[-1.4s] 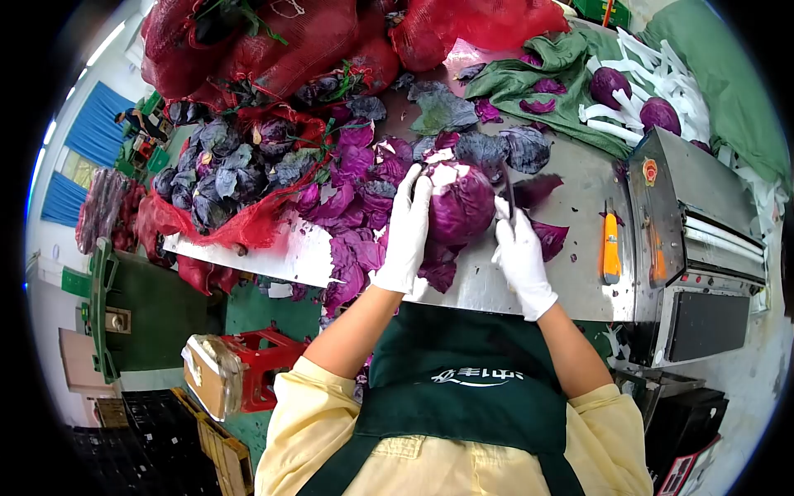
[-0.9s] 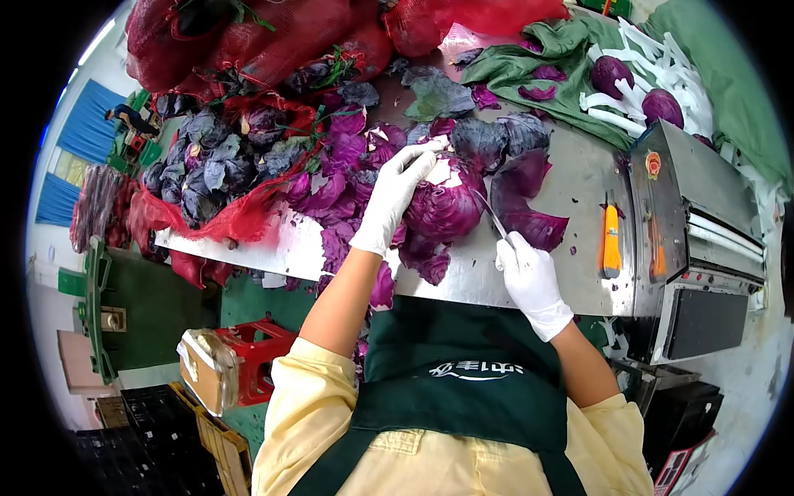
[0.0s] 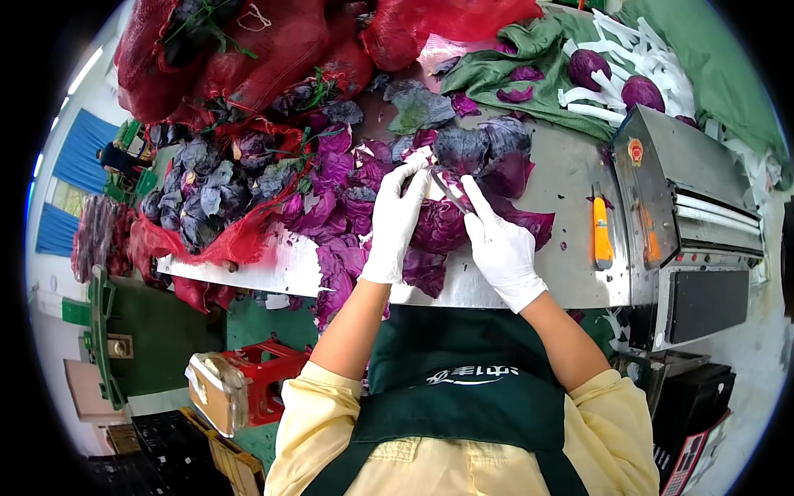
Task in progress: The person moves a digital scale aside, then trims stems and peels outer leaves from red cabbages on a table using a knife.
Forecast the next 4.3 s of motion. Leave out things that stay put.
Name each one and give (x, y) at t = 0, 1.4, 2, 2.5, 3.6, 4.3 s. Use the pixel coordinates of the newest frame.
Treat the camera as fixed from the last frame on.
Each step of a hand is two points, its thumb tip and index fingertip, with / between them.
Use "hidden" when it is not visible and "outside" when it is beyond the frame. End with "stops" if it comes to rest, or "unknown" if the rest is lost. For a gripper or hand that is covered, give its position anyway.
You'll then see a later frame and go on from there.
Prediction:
red cabbage: (438, 213) (411, 243) (428, 243) (406, 240) (410, 235) (420, 214)
curved knife with wooden handle: (459, 202) (429, 226) hidden hidden (410, 210) (460, 166)
left hand: (423, 176)/(421, 167) (422, 261)/(371, 215) (437, 270)/(393, 222) (408, 253)/(362, 210) (378, 173)/(385, 167) (416, 215)/(383, 176)
right hand: (466, 219)/(469, 178) (444, 242)/(444, 202) (478, 187)/(479, 184) (473, 176)/(466, 156) (424, 218)/(427, 179) (461, 185)/(460, 166)

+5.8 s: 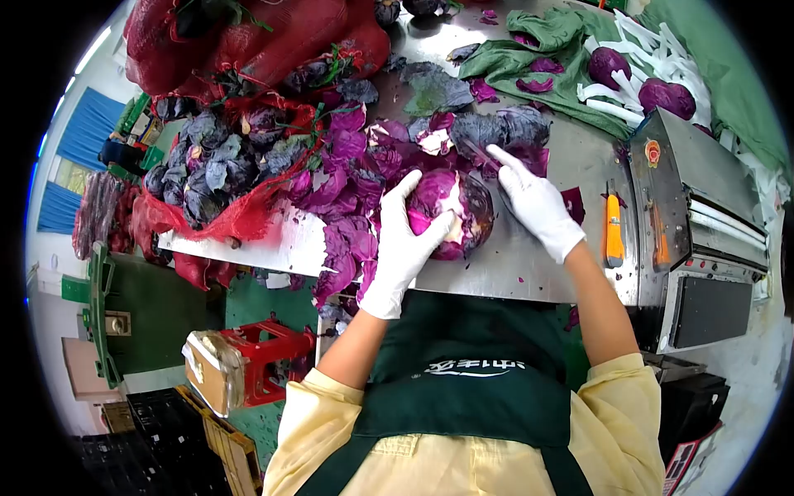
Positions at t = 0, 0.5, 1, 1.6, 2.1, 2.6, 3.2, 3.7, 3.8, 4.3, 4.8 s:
red cabbage: (452, 213) (456, 210) (450, 231) (448, 221) (452, 220) (447, 219) (434, 218) (463, 211) (463, 205) (414, 204) (426, 198)
curved knife with wooden handle: (489, 162) (459, 190) (491, 157) (455, 208) (470, 175) (511, 159) (480, 143) (470, 155) (473, 151) (495, 132) (476, 172)
left hand: (450, 219)/(415, 175) (475, 215)/(430, 171) (454, 245)/(409, 187) (469, 231)/(418, 177) (469, 229)/(417, 180) (458, 224)/(408, 178) (437, 233)/(385, 185) (482, 229)/(434, 166) (481, 222)/(438, 162) (423, 215)/(372, 175) (434, 230)/(388, 155)
right hand: (496, 176)/(490, 151) (478, 196)/(476, 160) (499, 162)/(500, 147) (478, 216)/(478, 178) (472, 193)/(483, 179) (489, 181)/(499, 146) (477, 164)/(478, 145) (474, 179)/(478, 176) (490, 174)/(495, 173) (487, 146)/(480, 129) (471, 191)/(468, 182)

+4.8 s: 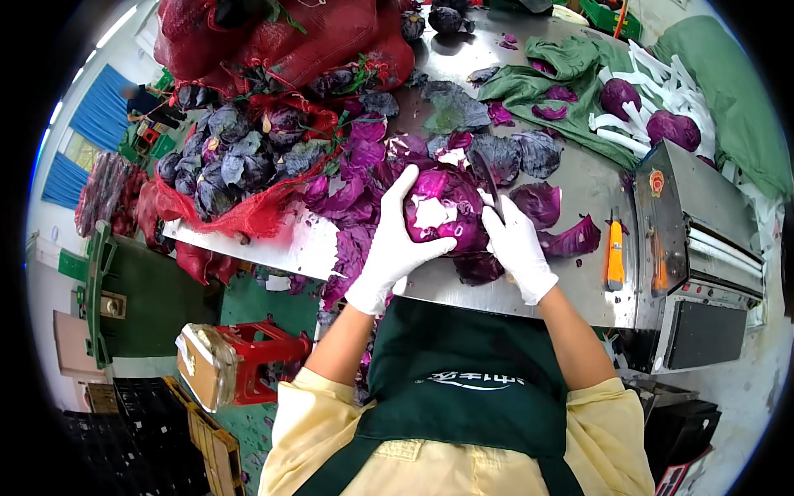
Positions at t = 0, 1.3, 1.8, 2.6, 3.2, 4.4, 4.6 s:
red cabbage: (444, 212) (468, 216) (436, 221) (439, 237) (405, 251) (422, 211) (432, 205)
curved knife with wooden handle: (491, 192) (496, 185) (489, 173) (481, 157) (461, 145) (471, 175) (481, 180)
left hand: (449, 243)/(412, 168) (472, 244)/(445, 172) (430, 260)/(385, 196) (428, 264)/(414, 195) (398, 283)/(355, 221) (395, 210)/(399, 210) (435, 246)/(384, 185)
right hand: (486, 209)/(483, 201) (482, 205)/(501, 200) (524, 175)/(531, 179) (461, 175)/(466, 168) (458, 182)/(455, 178) (459, 180)/(451, 177) (471, 183)/(461, 185)

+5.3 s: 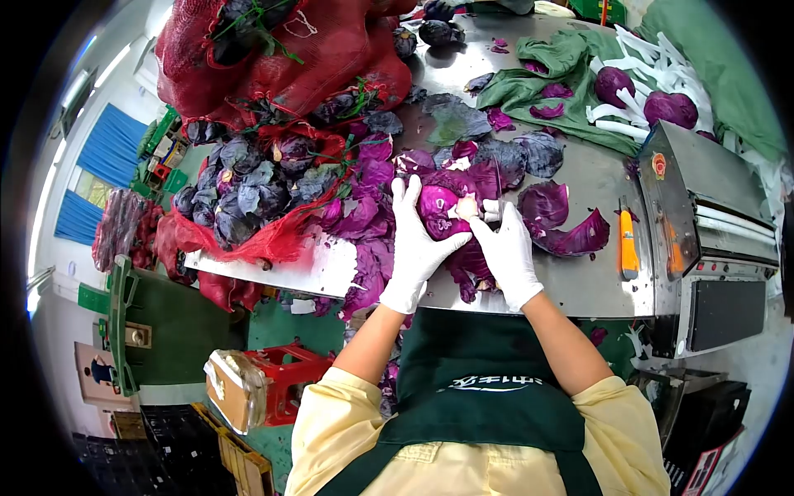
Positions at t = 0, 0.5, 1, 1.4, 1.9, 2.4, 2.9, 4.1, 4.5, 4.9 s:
red cabbage: (449, 206) (454, 206) (464, 208) (445, 203) (421, 137) (585, 105) (613, 100) stops
curved knife with wooden handle: (501, 183) (515, 180) (482, 182) (542, 186) (595, 209) (635, 233) (571, 161) (330, 211) (447, 207) (448, 203)
red cabbage with dark outer leaves: hidden hidden hidden hidden hidden hidden hidden (241, 202) (275, 189) (358, 212)
pile of purple cabbage leaves: (370, 217) (370, 217) (370, 217) (370, 217) (370, 217) (370, 217) (429, 210) (377, 359) stops
left hand: (467, 236)/(413, 177) (470, 236)/(418, 173) (484, 233)/(441, 170) (460, 230)/(418, 169) (376, 127)/(411, 123) (582, 85)/(570, 103) (529, 297)/(553, 244) (227, 265)/(224, 259) (253, 165)/(252, 178) (280, 192)/(277, 182)
right hand: (473, 217)/(489, 209) (482, 196)/(480, 189) (482, 204)/(492, 191) (526, 194)/(521, 191) (583, 213)/(566, 204) (623, 230)/(609, 222) (574, 185)/(566, 150) (326, 237)/(311, 225) (429, 207)/(415, 197) (423, 182)/(416, 173)

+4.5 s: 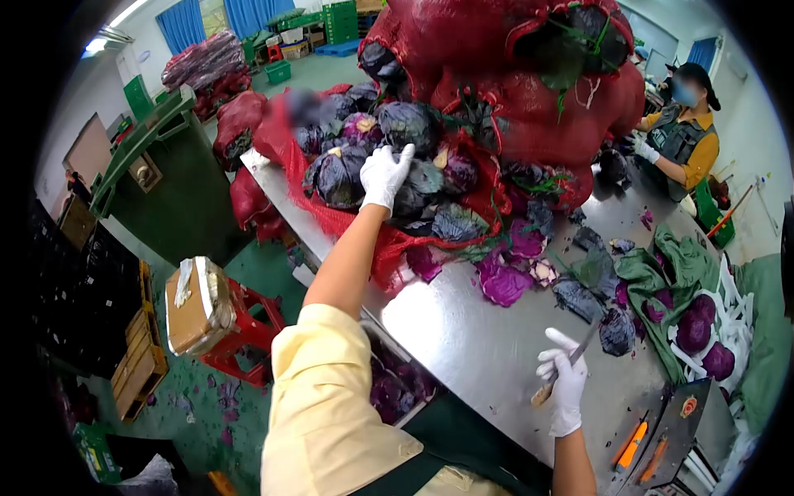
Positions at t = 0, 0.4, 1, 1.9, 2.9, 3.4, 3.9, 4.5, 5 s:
curved knife with wooden handle: (573, 356) (581, 357) (613, 407) (605, 355) (598, 425) (576, 381) (582, 376) (595, 398) hidden
red cabbage with dark outer leaves: (416, 186) (521, 315) (555, 358) (571, 376) (575, 376) (570, 371) (577, 376) (581, 389) (565, 326)
left hand: (417, 146)/(400, 153) (472, 232)/(471, 215) (567, 417)/(571, 394) (581, 376)/(586, 339) (567, 392)/(579, 336) (562, 386)/(573, 331) (577, 392)/(590, 341) (589, 413)/(617, 378) (565, 345)/(581, 302)
right hand: (560, 344)/(553, 325) (580, 328)/(574, 310) (620, 372)/(616, 357) (610, 329)/(609, 325) (589, 434)/(589, 433) (574, 391)/(581, 392) (582, 391)/(587, 388) (591, 410)/(590, 405) (564, 340)/(565, 331)

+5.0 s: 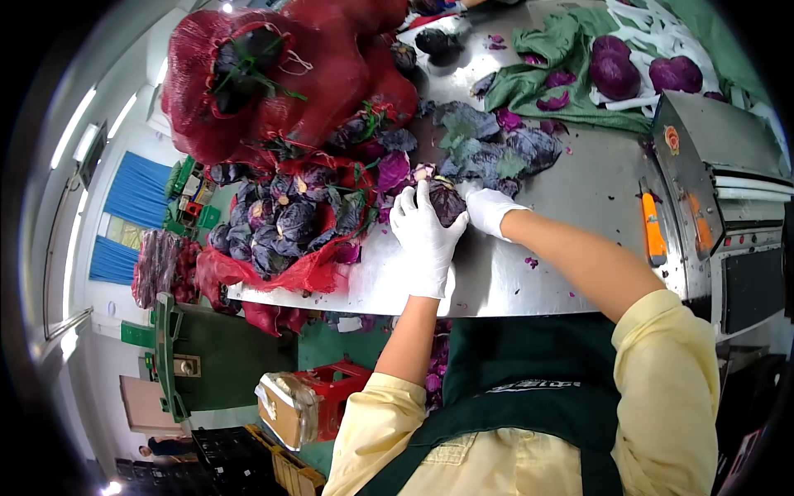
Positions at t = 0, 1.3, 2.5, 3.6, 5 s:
curved knife with wooden handle: hidden hidden (528, 229) (528, 176) hidden
red cabbage with dark outer leaves: (438, 208) (467, 234) (470, 235) (462, 260) (456, 248)
left hand: (460, 219)/(422, 184) (455, 214)/(445, 183) (449, 211)/(446, 198) (455, 276)/(421, 241) (452, 258)/(416, 225)
right hand: (476, 212)/(478, 204) (504, 191)/(502, 185) (534, 239)/(526, 224) (525, 194)/(530, 175) (530, 208)/(520, 209)

